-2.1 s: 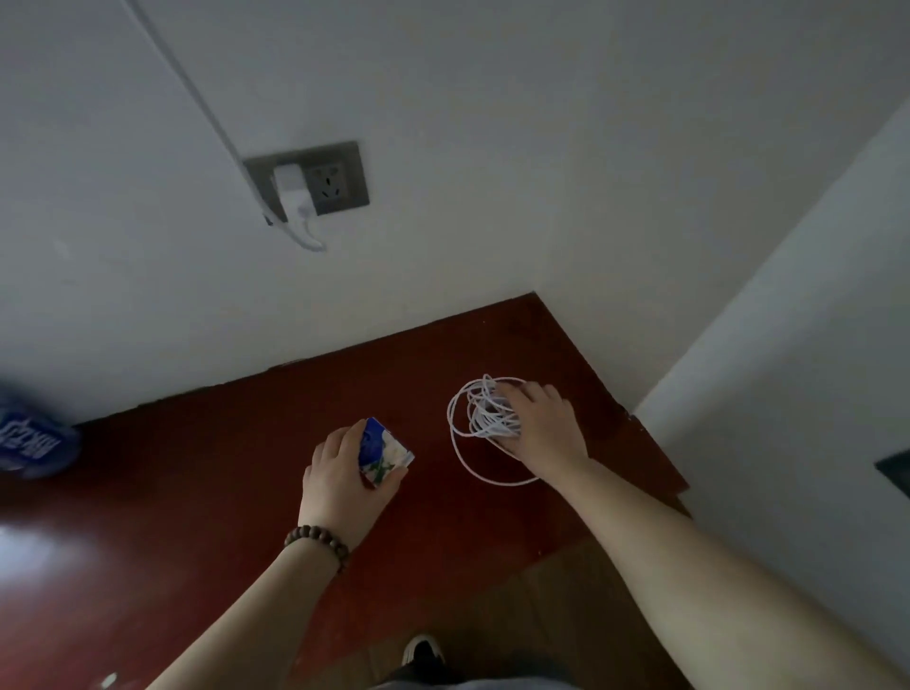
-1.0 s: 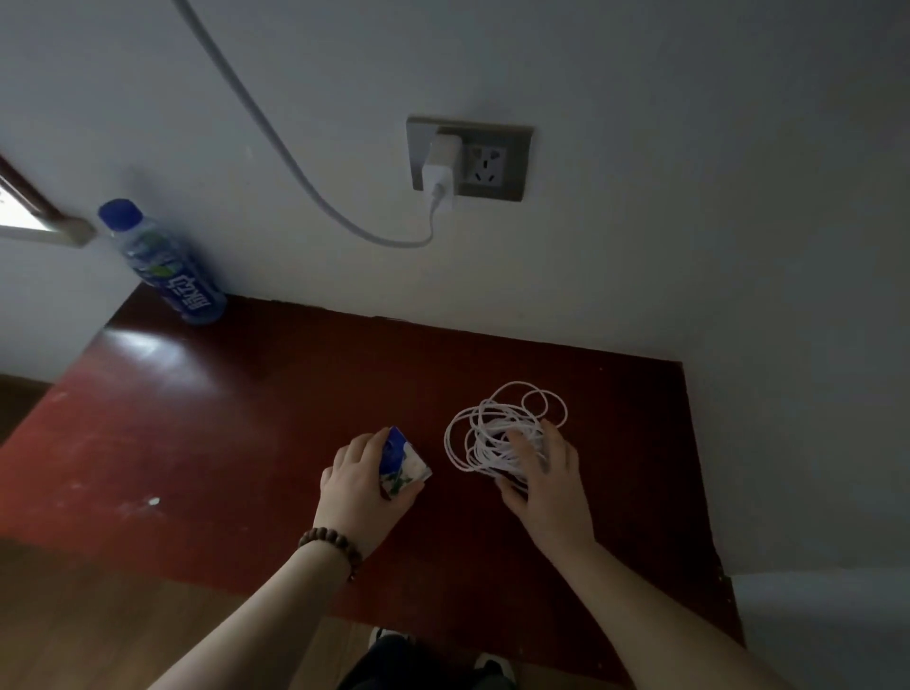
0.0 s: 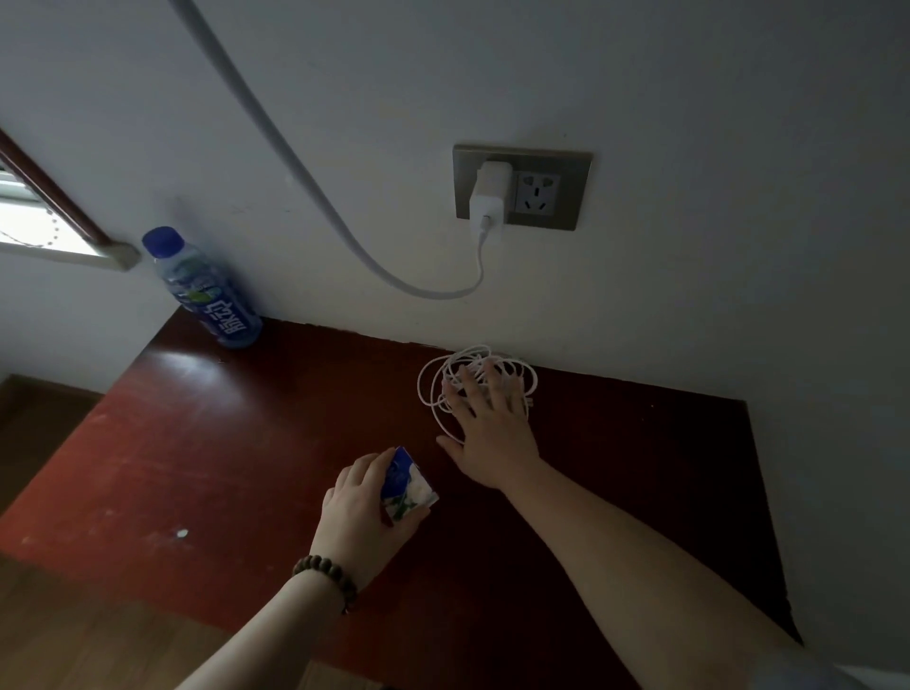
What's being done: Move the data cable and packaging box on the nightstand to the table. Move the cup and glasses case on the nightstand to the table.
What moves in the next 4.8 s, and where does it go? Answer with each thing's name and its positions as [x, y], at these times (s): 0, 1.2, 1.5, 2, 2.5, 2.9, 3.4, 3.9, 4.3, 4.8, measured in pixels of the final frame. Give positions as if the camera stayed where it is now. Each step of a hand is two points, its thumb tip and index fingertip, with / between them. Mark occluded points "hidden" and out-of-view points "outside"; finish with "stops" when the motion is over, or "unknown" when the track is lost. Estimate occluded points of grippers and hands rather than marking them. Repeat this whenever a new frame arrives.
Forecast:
small blue and white packaging box: [407, 484] [625, 432] [629, 430] [609, 404] [607, 385] [608, 392] [608, 392] hidden hidden hidden
left hand: [429, 499]/[393, 438] [624, 479]/[630, 399] [617, 450]/[620, 406] [653, 476]/[635, 416] [636, 447]/[625, 391] [621, 480]/[589, 419] [412, 537]/[352, 491] outside outside outside
right hand: [438, 433]/[451, 377] [625, 569]/[666, 536] [621, 570]/[662, 540] [617, 576]/[658, 543] [616, 575]/[657, 543] [628, 569]/[655, 550] [455, 547]/[465, 493] [51, 673]/[72, 604] outside outside

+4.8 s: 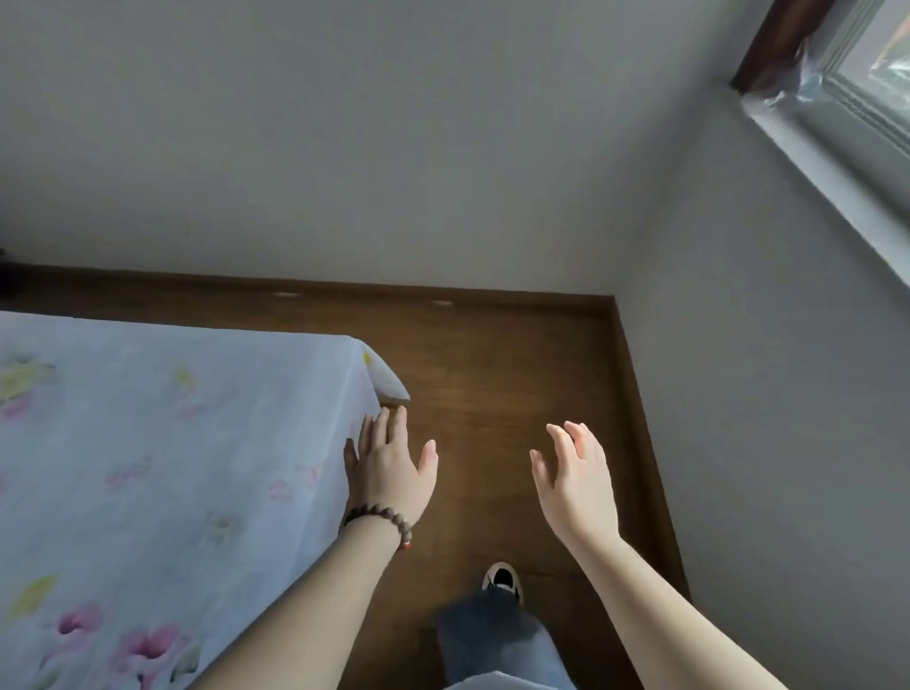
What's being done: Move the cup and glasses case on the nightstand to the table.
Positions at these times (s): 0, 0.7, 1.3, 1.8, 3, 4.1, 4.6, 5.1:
left hand: [428, 436]/[400, 404] [378, 242]/[352, 235] [251, 173]/[222, 177] [132, 124]/[102, 133] outside outside outside unknown
right hand: [535, 451]/[549, 428] [443, 229]/[448, 222] [297, 151]/[296, 148] [175, 113]/[173, 116] outside outside outside unknown

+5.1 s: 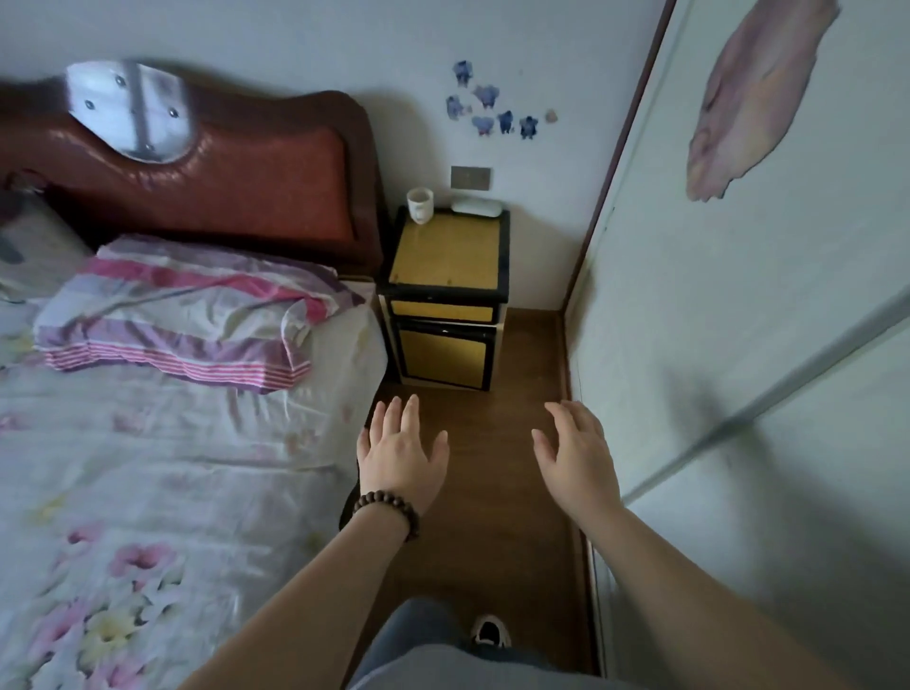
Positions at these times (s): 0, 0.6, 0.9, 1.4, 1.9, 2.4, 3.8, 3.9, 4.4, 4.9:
white cup with handle: [419, 205] [419, 205] [419, 205] [419, 205] [421, 200] [408, 209] outside outside hidden hidden
pale green glasses case: [476, 208] [476, 208] [476, 208] [476, 208] [473, 206] [460, 208] outside outside outside hidden
left hand: [441, 424]/[409, 389] [427, 241]/[406, 230] [423, 207]/[405, 199] [430, 202]/[410, 206] [426, 199]/[428, 209] [410, 208]/[414, 215] outside outside unknown
right hand: [538, 430]/[549, 405] [483, 243]/[490, 233] [476, 205]/[482, 197] [484, 205]/[487, 199] [475, 209]/[484, 196] [461, 211]/[471, 198] outside outside outside unknown

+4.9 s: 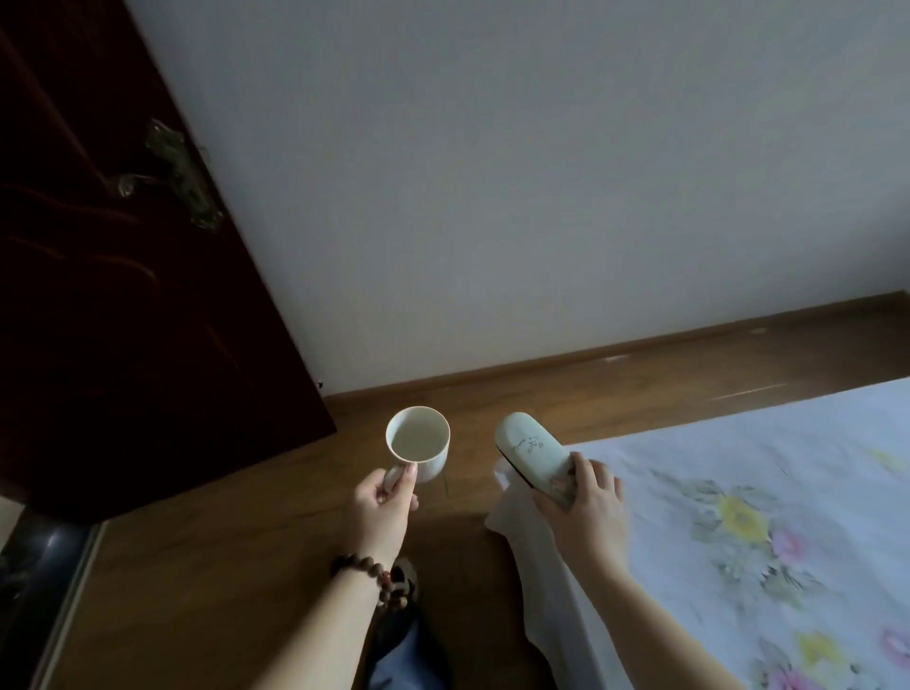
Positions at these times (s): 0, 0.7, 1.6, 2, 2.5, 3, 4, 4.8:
white cup with handle: [418, 441] [494, 239] [790, 194] [908, 181] outside outside outside hidden
pale green glasses case: [539, 458] [567, 285] [833, 257] outside outside outside outside hidden
left hand: [412, 466]/[412, 492] [482, 245]/[475, 263] [779, 193]/[757, 204] [897, 175]/[875, 189] outside outside outside unknown
right hand: [539, 489]/[570, 454] [552, 291]/[586, 284] [817, 252]/[857, 255] outside outside outside outside unknown

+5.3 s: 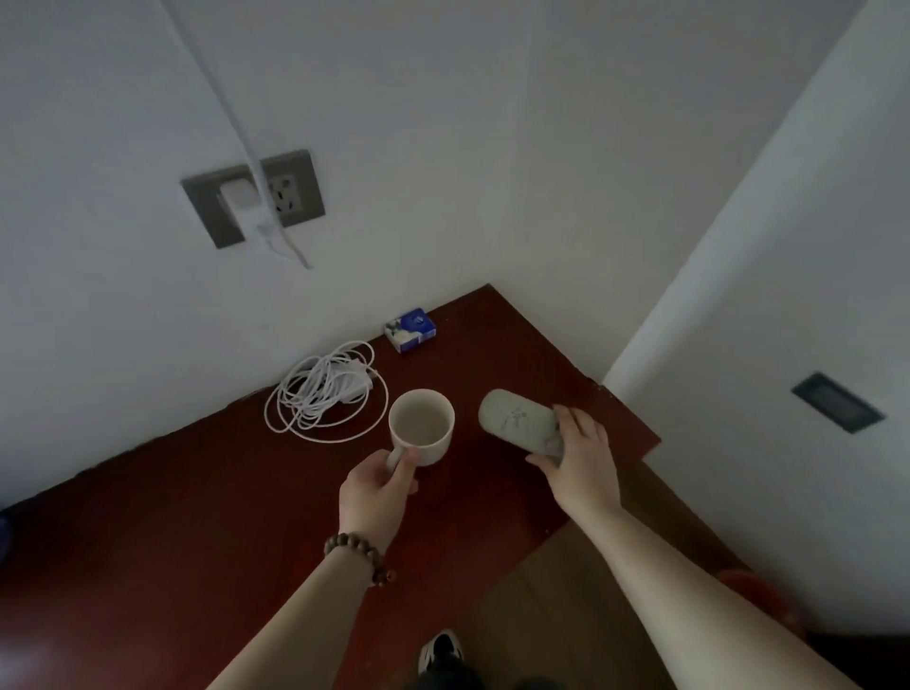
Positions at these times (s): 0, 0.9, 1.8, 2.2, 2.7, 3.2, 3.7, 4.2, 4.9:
white cup with handle: [422, 425] [423, 387] [408, 410] [378, 417] [206, 504] [70, 533] [76, 499] [86, 478] [120, 444]
pale green glasses case: [522, 423] [501, 352] [468, 300] stops
left hand: [410, 446]/[414, 475] [423, 405]/[432, 428] [410, 431]/[424, 447] [380, 438]/[392, 455] [206, 532]/[223, 565] [72, 555]/[91, 599] [111, 519]/[14, 508] [123, 506]/[16, 480] [150, 459]/[90, 458]
right hand: [527, 450]/[557, 399] [478, 393]/[475, 351] [444, 336]/[440, 298] [436, 366]/[437, 320] [271, 501]/[272, 443] [198, 579]/[229, 508] [206, 574]/[232, 509] stops

